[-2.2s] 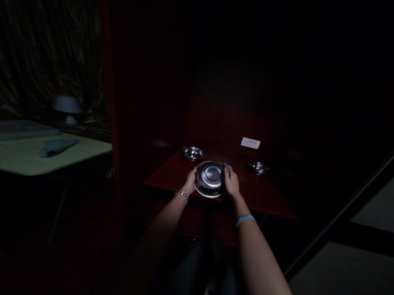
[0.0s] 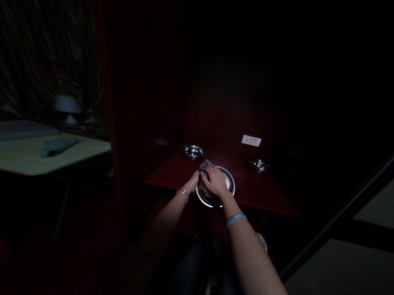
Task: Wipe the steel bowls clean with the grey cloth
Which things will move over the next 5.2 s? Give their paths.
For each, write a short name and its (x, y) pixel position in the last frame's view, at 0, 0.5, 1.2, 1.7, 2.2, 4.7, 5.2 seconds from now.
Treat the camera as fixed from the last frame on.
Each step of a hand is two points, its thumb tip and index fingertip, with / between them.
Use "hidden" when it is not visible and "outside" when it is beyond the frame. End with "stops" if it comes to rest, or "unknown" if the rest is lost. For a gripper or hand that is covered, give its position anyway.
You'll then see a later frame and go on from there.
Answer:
steel bowl: hidden hidden (213, 187) (213, 186) (215, 185) (212, 177) (213, 180)
grey cloth: (206, 170) (205, 168) (221, 171) (226, 171) (239, 174) (210, 167) (201, 169)
right hand: (201, 173)/(200, 169) (202, 174)/(200, 168) (220, 168)/(221, 168) (227, 167)/(228, 170) (246, 174)/(239, 173) (208, 172)/(208, 164) (199, 178)/(196, 167)

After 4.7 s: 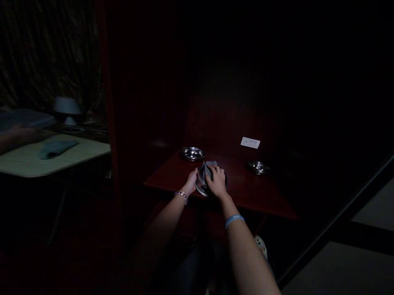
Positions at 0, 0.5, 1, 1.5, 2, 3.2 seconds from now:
grey cloth: (210, 170) (201, 171) (210, 169) (219, 171) (226, 176) (202, 172)
right hand: (207, 174)/(207, 166) (198, 180)/(196, 169) (207, 172)/(206, 165) (220, 170)/(219, 165) (226, 174)/(226, 174) (204, 175)/(201, 169)

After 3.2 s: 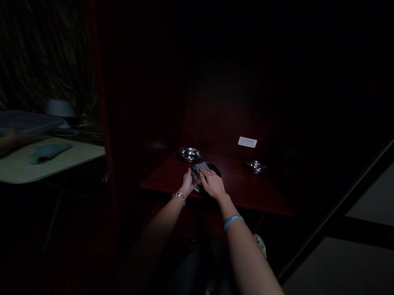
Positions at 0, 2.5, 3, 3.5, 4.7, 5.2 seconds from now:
grey cloth: (199, 173) (192, 171) (194, 171) (200, 168) (220, 169) (198, 173)
right hand: (201, 176)/(198, 169) (189, 190)/(186, 175) (192, 185)/(187, 173) (198, 177)/(195, 166) (219, 173)/(219, 165) (202, 174)/(198, 171)

